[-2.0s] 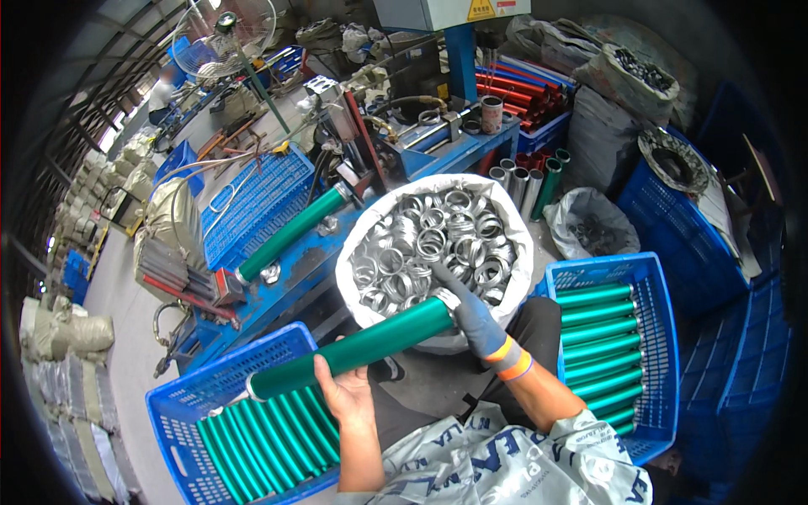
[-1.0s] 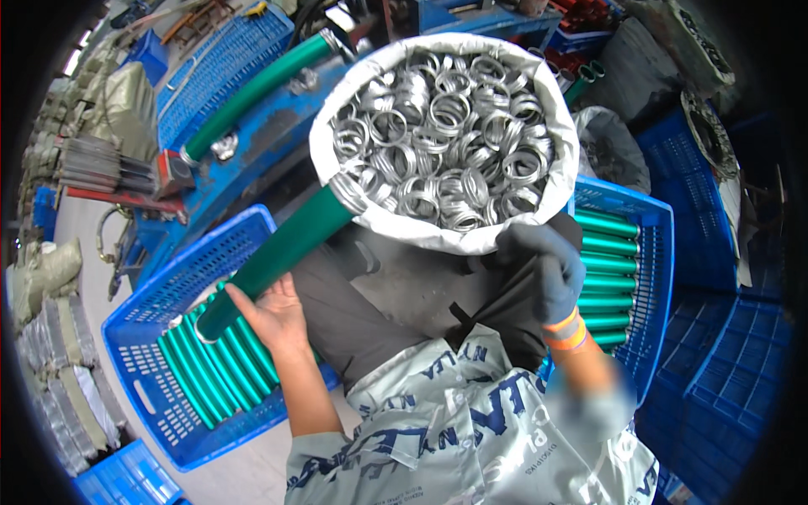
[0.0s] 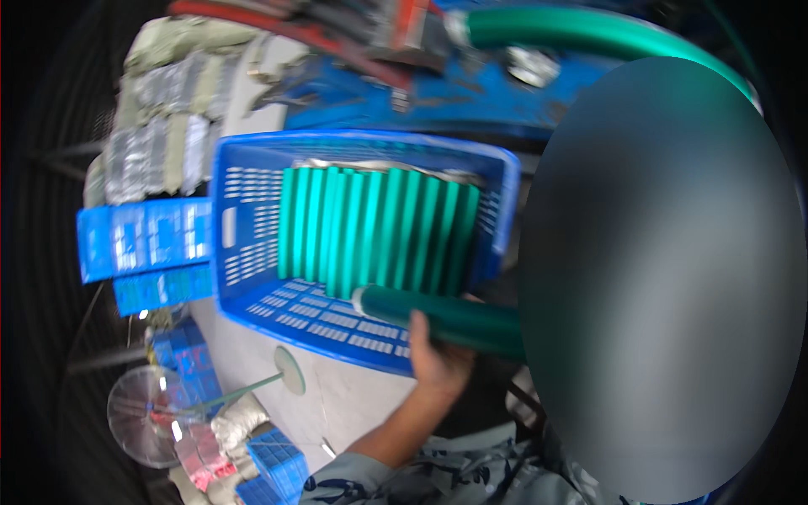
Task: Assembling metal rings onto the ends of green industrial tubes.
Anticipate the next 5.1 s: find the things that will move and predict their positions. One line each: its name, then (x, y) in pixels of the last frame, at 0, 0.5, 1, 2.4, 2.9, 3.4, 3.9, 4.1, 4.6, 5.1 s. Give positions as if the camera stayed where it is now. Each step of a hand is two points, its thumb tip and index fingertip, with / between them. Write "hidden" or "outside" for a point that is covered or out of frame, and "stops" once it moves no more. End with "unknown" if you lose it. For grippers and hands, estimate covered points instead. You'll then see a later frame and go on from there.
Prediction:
green metal tube: (461, 322) (461, 316) (470, 332) (464, 339) (439, 345) (680, 186) (610, 29) (626, 32) stops
green metal tube: (606, 34) (606, 34) (606, 34) (600, 24) outside hidden hidden hidden hidden outside
silver threaded ring: (610, 401) (595, 354) hidden (595, 443) (568, 461) hidden (760, 109) hidden hidden hidden
left hand: (408, 310)/(451, 297) (414, 304)/(455, 294) (437, 311)/(475, 298) (424, 312)/(469, 301) (407, 322)/(459, 303) (600, 156)/(615, 118) (593, 10)/(597, 37) (612, 11)/(603, 38) (519, 189)/(527, 166) (541, 230)/(536, 206)
right hand: (470, 337)/(466, 327) (463, 326)/(455, 318) (558, 338)/(565, 328) unknown

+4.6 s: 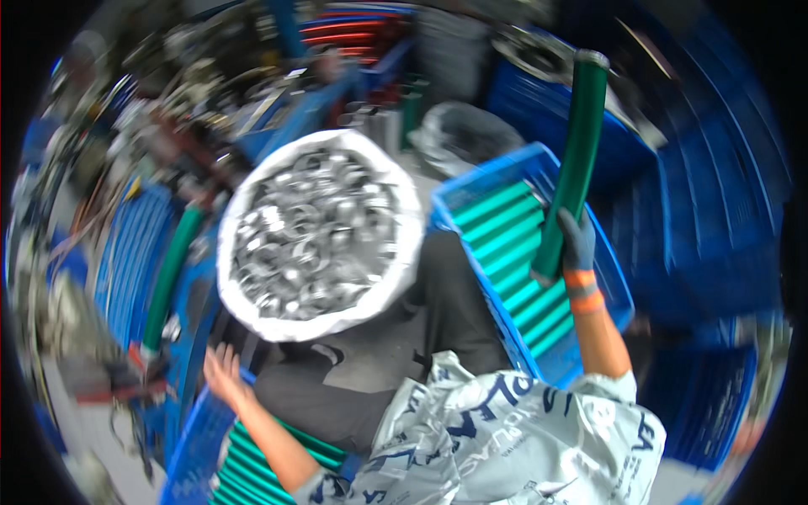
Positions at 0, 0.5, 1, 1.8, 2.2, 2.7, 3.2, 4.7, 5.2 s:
green metal tube: (577, 170) (598, 321) (556, 325) hidden hidden hidden hidden hidden hidden
green metal tube: hidden hidden hidden hidden (285, 430) (298, 414) (198, 416) (302, 412) (304, 405)
silver threaded ring: hidden hidden hidden hidden hidden hidden (354, 265) (345, 319) (338, 356)
left hand: (213, 350)/(216, 343) (244, 349)/(238, 347) (252, 342)/(249, 342) (274, 347)/(267, 348) (271, 405)/(265, 409) (314, 414)/(317, 423) (234, 418)/(212, 418) (321, 409)/(294, 376) (345, 433)/(321, 375)
right hand: (560, 214)/(559, 203) (576, 324)/(580, 332) (544, 339)/(545, 350) (507, 232)/(502, 213) (353, 286)/(335, 261) (393, 296)/(355, 274) (365, 282)/(346, 249) (352, 330)/(318, 282) (360, 400)/(304, 305)

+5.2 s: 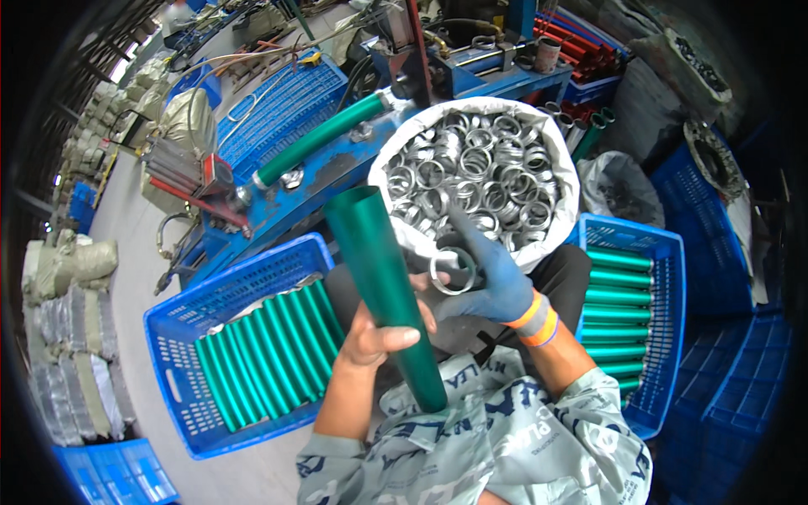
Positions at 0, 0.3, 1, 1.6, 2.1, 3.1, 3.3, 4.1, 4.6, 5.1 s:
green metal tube: (385, 297) (400, 309) (413, 307) (437, 295) (411, 305) (409, 306) (408, 305) (404, 281) (394, 321) (400, 322)
silver threaded ring: (452, 270) (454, 294) (460, 289) (472, 294) (451, 281) (455, 279) (455, 282) (498, 258) (484, 272) (477, 274)
left hand: (408, 342)/(421, 279) (410, 336)/(429, 283) (437, 326)/(437, 280) (463, 332)/(455, 291) (431, 307)/(428, 274) (414, 314)/(425, 261) (412, 317)/(423, 260) (403, 311)/(395, 271) (400, 332)/(403, 291) (412, 330)/(410, 295)
right hand: (440, 322)/(451, 210) (463, 310)/(453, 246) (462, 276)/(459, 268) (480, 274)/(488, 270) (541, 242)/(548, 222) (468, 304)/(445, 254) (462, 314)/(449, 252) (522, 258)/(480, 225) (470, 299)/(471, 236) (463, 295)/(465, 236)

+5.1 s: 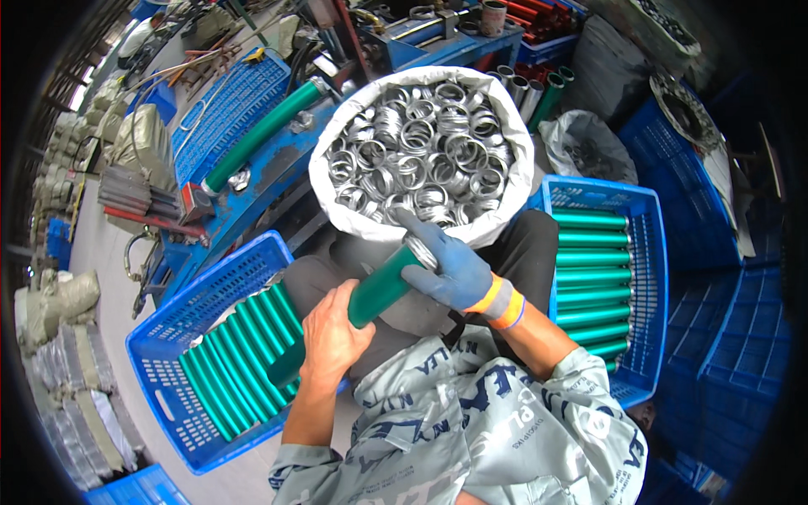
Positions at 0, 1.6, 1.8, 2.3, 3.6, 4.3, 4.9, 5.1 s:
green metal tube: (350, 313) (336, 328) (335, 317) (329, 287) (307, 294) (299, 284) (307, 276) (301, 271)
silver threaded ring: (422, 252) (250, 294) (248, 272) (258, 250) (202, 336) (179, 348) (189, 334) (191, 325)
silver threaded ring: hidden hidden hidden (488, 183) (441, 209) (413, 217) (423, 216) (410, 208)
left hand: (366, 319)/(358, 282) (220, 291)/(240, 264) (215, 310)/(237, 218) (379, 305)/(361, 289) (249, 311)/(266, 289) (262, 305)/(267, 276) (271, 294)/(279, 268) (266, 289)/(275, 265)
right hand: (409, 277)/(404, 213) (422, 384)/(399, 355) (418, 382)/(391, 351) (477, 200)/(494, 186) (477, 211)/(432, 190) (420, 241)/(410, 197) (398, 235)/(409, 169) (384, 224)/(391, 168)

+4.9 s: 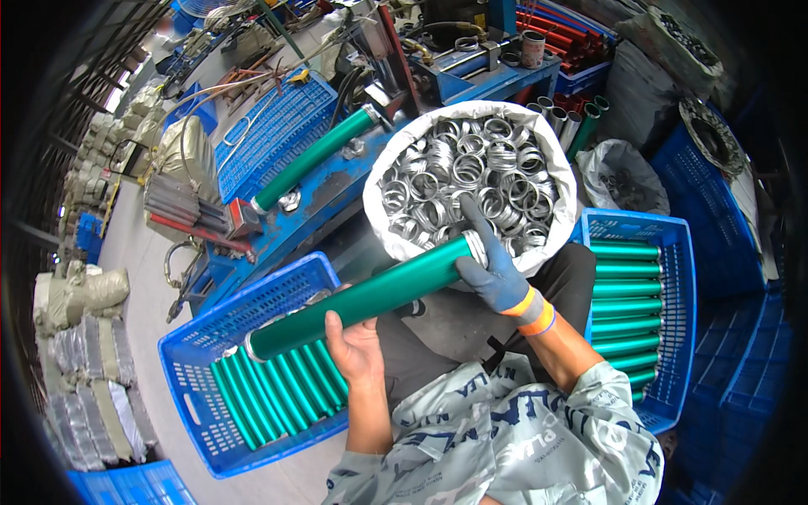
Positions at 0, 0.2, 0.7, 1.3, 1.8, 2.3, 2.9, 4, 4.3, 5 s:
green metal tube: (312, 155) (312, 155) (312, 155) (268, 160) (563, 50) (637, 146) (599, 180) (618, 406) (627, 393) hidden
green metal tube: (364, 300) (357, 294) (309, 274) (285, 297) (299, 152) (308, 160) stops
silver threaded ring: (372, 114) (372, 114) (372, 114) (335, 113) outside (687, 48) (634, 60) (659, 397) hidden hidden
silver threaded ring: (251, 347) (252, 340) (252, 335) (231, 363) (230, 211) (248, 213) stops
silver threaded ring: (476, 250) (464, 243) (355, 212) (323, 229) (367, 96) (367, 113) stops
left hand: (327, 315)/(336, 290) (322, 310)/(331, 288) (271, 303)/(290, 285) (269, 319)/(278, 304) (284, 160)/(291, 159) (295, 159)/(306, 167) (344, 236)/(339, 233) (349, 237)/(344, 234) (342, 240)/(344, 235) (312, 352)/(297, 356)
right hand: (455, 268)/(465, 206) (442, 257)/(447, 203) (391, 156)/(384, 148) (314, 143)/(300, 123) (512, 146)/(524, 111) (585, 212)/(591, 188) (585, 230)/(572, 205) (590, 404)/(586, 413) (584, 392)/(585, 396) (480, 247)/(474, 219)

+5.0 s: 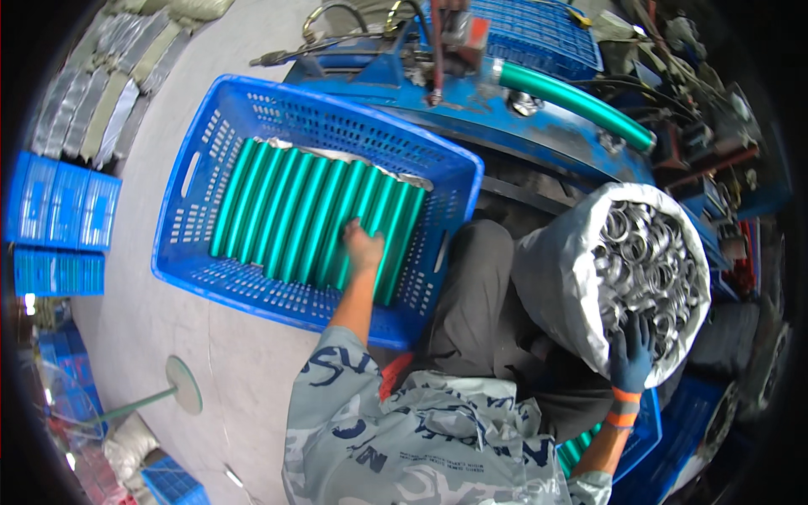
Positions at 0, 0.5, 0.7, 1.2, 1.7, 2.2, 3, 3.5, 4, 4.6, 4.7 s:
green metal tube: (356, 231) (345, 220) (353, 224) (391, 189) (624, 270) (641, 332) (610, 360) (606, 341) (576, 312) (610, 325) (617, 323)
silver threaded ring: hidden hidden hidden (640, 347) (666, 331) (671, 364) (659, 360) (641, 325) (497, 56) (504, 239) (509, 244)
silver threaded ring: hidden hidden hidden hidden hidden hidden hidden hidden (680, 307) (685, 321) (687, 326)
left hand: (383, 231)/(365, 219) (364, 252)/(338, 242) (362, 258)/(349, 246) (414, 217)/(398, 197) (556, 297)/(575, 244) (572, 336)/(606, 297) (547, 346)/(587, 312) (540, 348)/(568, 306) (558, 334)/(552, 272) (564, 289)/(579, 264) (572, 291)/(583, 260)
right hand: (624, 341)/(641, 320) (627, 344)/(633, 332) (621, 341)/(628, 333) (627, 358)/(636, 352) (673, 336)/(665, 329) (689, 374)/(682, 345) (648, 366)/(678, 328) (673, 332)/(687, 310) (672, 314)/(677, 309) (696, 340)/(685, 310) (697, 346)/(688, 315)

